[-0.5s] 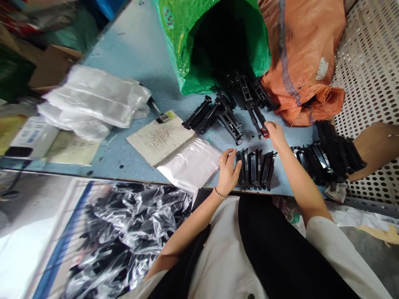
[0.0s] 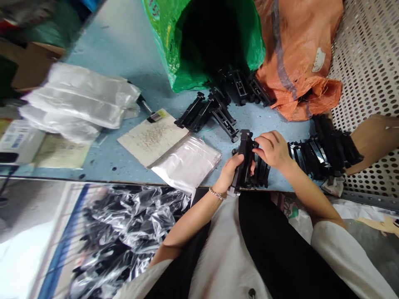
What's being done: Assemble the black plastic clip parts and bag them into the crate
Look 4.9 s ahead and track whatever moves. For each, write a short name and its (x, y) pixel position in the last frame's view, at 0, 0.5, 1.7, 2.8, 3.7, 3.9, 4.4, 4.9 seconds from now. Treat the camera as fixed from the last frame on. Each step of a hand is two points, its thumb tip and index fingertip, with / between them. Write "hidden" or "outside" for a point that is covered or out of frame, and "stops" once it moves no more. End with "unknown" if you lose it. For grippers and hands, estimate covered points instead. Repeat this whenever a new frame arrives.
black plastic clip: (243, 159) (238, 167) (219, 164) hidden hidden hidden hidden hidden
black plastic clip: (226, 124) (226, 124) (224, 123) (224, 157) (220, 187) (220, 190) (224, 166) (202, 182)
clear plastic bag: hidden hidden hidden hidden hidden (186, 162) (186, 163) (182, 170)
left hand: (244, 153)/(251, 163) (244, 163)/(242, 158) (222, 157)/(219, 150) (228, 147)/(231, 148) (233, 166)/(236, 180) (216, 174)/(222, 186) (196, 167)/(190, 167) (181, 167)/(186, 160)
right hand: (254, 151)/(255, 144) (248, 146)/(248, 155) (227, 146)/(231, 148) (233, 163)/(236, 165) (252, 169)/(245, 158) (241, 184)/(236, 178) (233, 177)/(232, 181) (215, 196)/(222, 200)

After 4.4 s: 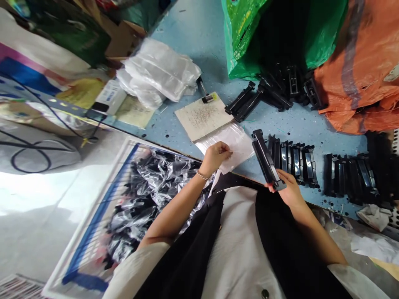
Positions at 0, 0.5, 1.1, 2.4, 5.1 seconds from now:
black plastic clip: (267, 159) (243, 169) (236, 169) hidden hidden
clear plastic bag: (229, 147) (224, 153) (223, 155) hidden hidden
left hand: (234, 153)/(228, 152) (221, 150)/(227, 145) (217, 154)/(228, 139) unknown
right hand: (271, 172)/(267, 177) (250, 185)/(253, 192) (246, 179)/(244, 189) (275, 166)/(279, 171) (281, 162)/(279, 161)

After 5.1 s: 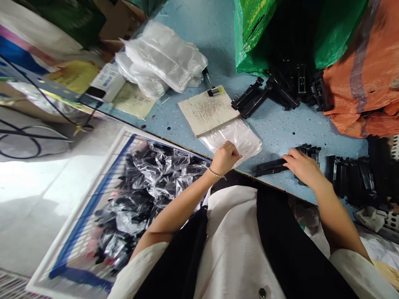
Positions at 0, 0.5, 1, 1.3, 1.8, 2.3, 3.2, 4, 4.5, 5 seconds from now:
black plastic clip: (272, 167) (269, 165) (258, 171) (256, 168) (204, 182) hidden hidden hidden hidden hidden
black plastic clip: hidden (301, 164) (301, 164) (301, 164) (301, 164) (275, 161) (262, 162) (255, 151) (167, 166) hidden
clear plastic bag: (236, 143) (233, 144) (235, 149) (235, 149) (202, 171) hidden hidden hidden hidden hidden
clear plastic bag: hidden hidden hidden hidden (233, 144) (233, 144) (233, 144) (251, 149) (165, 164) hidden
left hand: (239, 155)/(237, 157) (239, 153)/(234, 150) (228, 154)/(237, 145) (231, 159)/(241, 140) (205, 191)/(214, 175) (172, 161)/(164, 167) (237, 148)/(229, 144) (247, 176)/(263, 165) (187, 181)/(193, 174) unknown
right hand: (285, 162)/(283, 161) (270, 180)/(274, 187) (258, 184)/(254, 185) (256, 179)/(251, 182) (263, 175)/(258, 167) (275, 166)/(273, 161) (263, 178)/(262, 173) (254, 162)/(252, 163) (258, 169)/(254, 166) (294, 166)/(291, 163)

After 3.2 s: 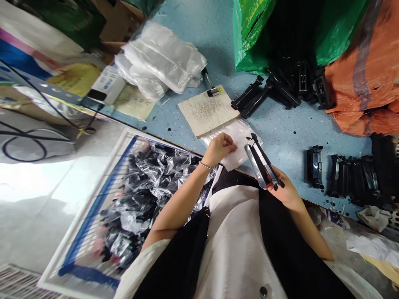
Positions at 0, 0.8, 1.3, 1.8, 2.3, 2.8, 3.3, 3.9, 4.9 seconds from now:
black plastic clip: (262, 162) (255, 152) (167, 168) hidden hidden hidden hidden hidden hidden
black plastic clip: (315, 166) (315, 166) (315, 166) (315, 166) (298, 152) (301, 153) (301, 153) (301, 153) (286, 156)
clear plastic bag: (233, 145) (251, 149) (165, 165) hidden hidden hidden hidden hidden hidden
clear plastic bag: hidden hidden (236, 149) (236, 149) (260, 167) (267, 173) (250, 154) (258, 151) (279, 150)
left hand: (237, 148)/(229, 144) (247, 177)/(263, 166) (187, 181)/(194, 175) unknown
right hand: (264, 178)/(262, 173) (255, 162)/(252, 163) (258, 169)/(254, 166) (294, 166)/(291, 163) (302, 165)/(295, 155) (274, 178)/(274, 161) (251, 145)/(257, 154) (271, 139)/(269, 143) unknown

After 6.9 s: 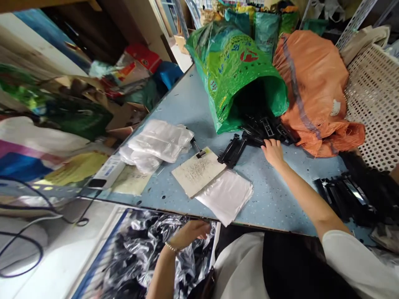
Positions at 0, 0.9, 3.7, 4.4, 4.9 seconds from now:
black plastic clip: (256, 140) (283, 193) hidden (292, 194) (292, 194)
black plastic clip: hidden hidden (290, 135) (293, 179) (286, 189)
right hand: (261, 143)/(265, 145) (289, 175)/(287, 175) (279, 175)/(281, 182) (286, 182)/(287, 190) (281, 171)/(284, 173)

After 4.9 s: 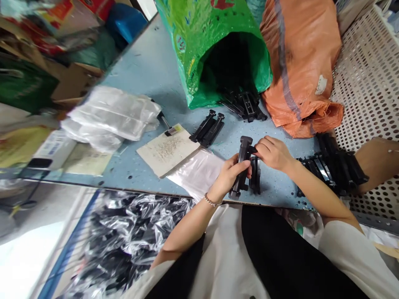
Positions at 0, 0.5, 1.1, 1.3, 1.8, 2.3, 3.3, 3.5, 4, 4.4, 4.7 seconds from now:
black plastic clip: (241, 166) (238, 164) (243, 171) (258, 168) stops
black plastic clip: hidden hidden (266, 114) (255, 141) (251, 175) (232, 161) (246, 167) stops
black plastic clip: hidden hidden hidden (261, 103) (261, 103) (261, 103) (246, 163) (244, 167) (232, 170) (236, 174) (237, 173)
left hand: (251, 158)/(249, 163) (240, 155)/(238, 151) (243, 161)/(241, 150) (253, 149)/(251, 140) (256, 161)/(258, 169) (236, 156)/(228, 151) (253, 155)/(252, 155) (250, 160)/(247, 164) (234, 162)/(227, 157) (234, 169)/(228, 159) (234, 162)/(228, 150)
right hand: (253, 150)/(256, 152) (245, 172)/(250, 178) (269, 123)/(268, 122) (269, 152)/(266, 148) (249, 155)/(255, 151) (239, 178)/(243, 176) (262, 150)/(258, 154) (249, 141)/(249, 150) (233, 198)/(238, 192) (242, 109)/(246, 110) (249, 117)/(249, 123)

